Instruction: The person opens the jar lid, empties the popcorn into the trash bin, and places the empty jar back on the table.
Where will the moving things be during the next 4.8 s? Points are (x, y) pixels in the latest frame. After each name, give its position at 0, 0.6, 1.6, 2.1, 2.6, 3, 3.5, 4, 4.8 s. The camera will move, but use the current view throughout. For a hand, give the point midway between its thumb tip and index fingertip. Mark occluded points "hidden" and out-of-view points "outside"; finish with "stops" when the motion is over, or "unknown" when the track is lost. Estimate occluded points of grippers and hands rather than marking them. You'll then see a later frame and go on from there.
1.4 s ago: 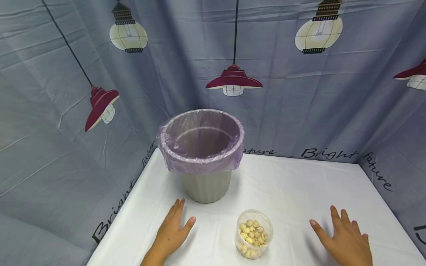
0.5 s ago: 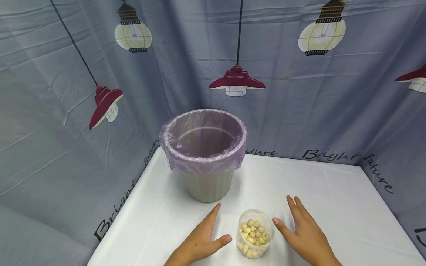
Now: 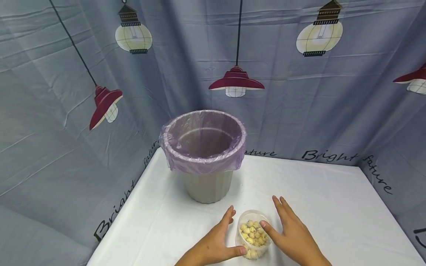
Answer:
clear plastic jar: (253, 239) (250, 238) (248, 235) (246, 236) (245, 251) (246, 229) (246, 232) (244, 226) (244, 236)
clear round jar lid: (254, 228) (254, 228) (252, 227) (251, 231) (251, 249) (255, 227) (255, 233) (253, 224) (252, 237)
yellow popcorn: (253, 239) (249, 237) (249, 232) (249, 236) (247, 251) (242, 229) (242, 231) (241, 225) (242, 238)
left hand: (244, 225) (252, 231) (258, 233) (258, 236) (259, 248) (254, 228) (255, 230) (254, 226) (256, 234)
right hand: (272, 208) (255, 214) (248, 221) (246, 226) (245, 246) (258, 215) (256, 230) (256, 213) (258, 239)

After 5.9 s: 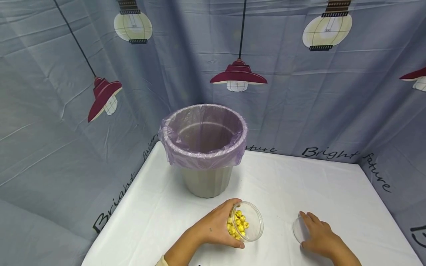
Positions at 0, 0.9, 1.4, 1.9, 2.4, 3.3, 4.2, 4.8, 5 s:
clear plastic jar: (243, 223) (239, 222) (230, 222) (211, 211) (155, 171) (165, 118) (183, 117) (189, 117) (192, 120)
yellow popcorn: (236, 225) (232, 225) (224, 225) (206, 215) (158, 179) (158, 124) (192, 127) hidden hidden
right hand: (307, 229) (279, 176) (244, 128) (240, 129) unknown

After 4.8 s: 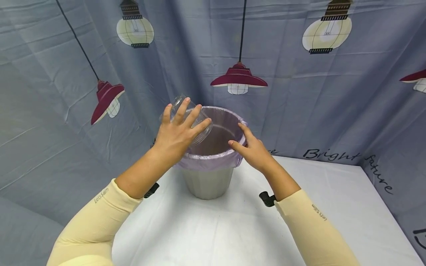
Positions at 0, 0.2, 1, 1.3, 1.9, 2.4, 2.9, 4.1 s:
clear plastic jar: (188, 120) (191, 122) (166, 115) (155, 124) (145, 161) (181, 206) (225, 224) (251, 242)
left hand: (200, 132) (203, 135) (180, 122) (160, 124) (148, 160) (185, 203) (230, 224) (252, 240)

